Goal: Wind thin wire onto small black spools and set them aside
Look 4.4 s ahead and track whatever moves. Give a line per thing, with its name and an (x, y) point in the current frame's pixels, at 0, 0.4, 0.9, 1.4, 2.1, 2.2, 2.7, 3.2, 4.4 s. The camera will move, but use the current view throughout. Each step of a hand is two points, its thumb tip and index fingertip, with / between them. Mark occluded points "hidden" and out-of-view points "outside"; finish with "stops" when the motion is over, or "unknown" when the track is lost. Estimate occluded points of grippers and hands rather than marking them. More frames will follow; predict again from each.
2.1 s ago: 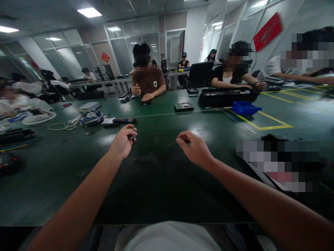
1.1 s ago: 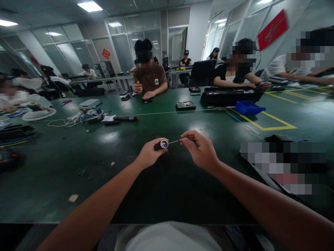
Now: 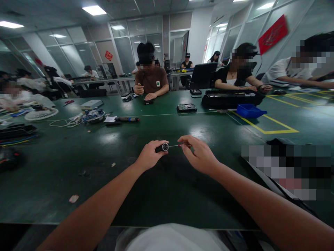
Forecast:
left hand: (167, 152)/(169, 143) (167, 152)/(168, 142) (167, 152)/(168, 142) (167, 152)/(169, 143) (168, 155)/(171, 145) (168, 155)/(171, 146) (169, 155)/(171, 146) (164, 145)/(164, 137) (169, 149)/(171, 151)
right hand: (182, 145)/(178, 142) (182, 145)/(179, 140) (182, 140)/(181, 139) (189, 131)/(187, 136) (184, 141)/(182, 142) stops

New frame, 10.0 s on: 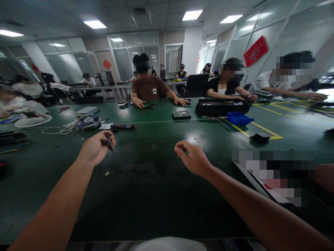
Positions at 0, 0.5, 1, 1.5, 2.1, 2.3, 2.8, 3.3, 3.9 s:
small black spool with silver rim: (108, 144) (157, 152) (156, 155) (156, 154) (159, 156) (158, 155) (156, 153) (156, 153) (158, 156)
left hand: (108, 140)/(110, 135) (158, 157)/(162, 147) (159, 159)/(162, 150) (160, 158)/(162, 150) (162, 161)/(165, 152) (161, 160)/(164, 151) (160, 158)/(162, 149) (159, 158)/(161, 149) (161, 160)/(163, 151)
right hand: (176, 149)/(175, 150) (175, 149)/(174, 148) (178, 148)/(174, 146) (174, 150)/(173, 150) (177, 147)/(174, 150) (178, 149)/(174, 147) (175, 151)/(173, 148) (174, 151)/(174, 148) (180, 143)/(178, 146)

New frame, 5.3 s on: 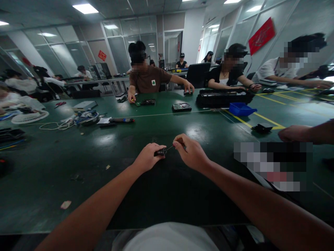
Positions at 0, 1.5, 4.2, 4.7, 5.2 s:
thin metal tool with red handle: (172, 146) (177, 141) (175, 144) stops
left hand: (163, 157)/(166, 147) (171, 154)/(169, 150) unknown
right hand: (175, 143)/(174, 144) (180, 137)/(179, 138) (176, 140)/(175, 142) (175, 140)/(175, 142) (174, 142)/(174, 143)

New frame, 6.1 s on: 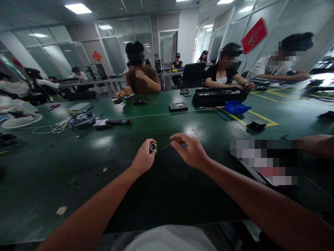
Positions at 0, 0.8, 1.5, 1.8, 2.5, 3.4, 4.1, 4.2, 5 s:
right hand: (172, 143)/(170, 140) (173, 140)/(172, 138) (172, 142)/(170, 141) (168, 146)/(177, 150) (173, 143)/(168, 139) (172, 141)/(169, 142) (171, 146)/(168, 143) (171, 143)/(168, 144) (173, 142)/(171, 138)

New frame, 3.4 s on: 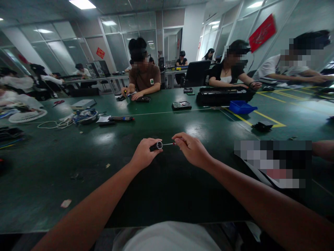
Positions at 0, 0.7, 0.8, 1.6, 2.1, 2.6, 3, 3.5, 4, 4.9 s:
thin metal tool with red handle: (172, 144) (171, 144) (171, 145) (173, 141) (172, 140) (174, 139) (174, 140) (174, 141) (177, 138) (176, 138)
small black spool with silver rim: (157, 146) (157, 146) (157, 146) (157, 146) (156, 146) (157, 146) (158, 147) (159, 148) (157, 144) (165, 149)
left hand: (161, 150)/(162, 141) (161, 150)/(162, 141) (161, 150)/(162, 141) (161, 150)/(162, 141) (161, 150)/(162, 141) (161, 149)/(162, 141) (162, 151)/(163, 142) (163, 152)/(164, 144) (160, 146)/(160, 138) (168, 150)/(170, 150)
right hand: (176, 139)/(173, 140) (175, 144)/(172, 141) (175, 141)/(172, 142) (177, 140)/(175, 136) (176, 139)/(174, 137) (182, 131)/(180, 135) (180, 134)/(178, 137) (179, 137)/(177, 139) (181, 134)/(180, 135) (181, 135)/(179, 135)

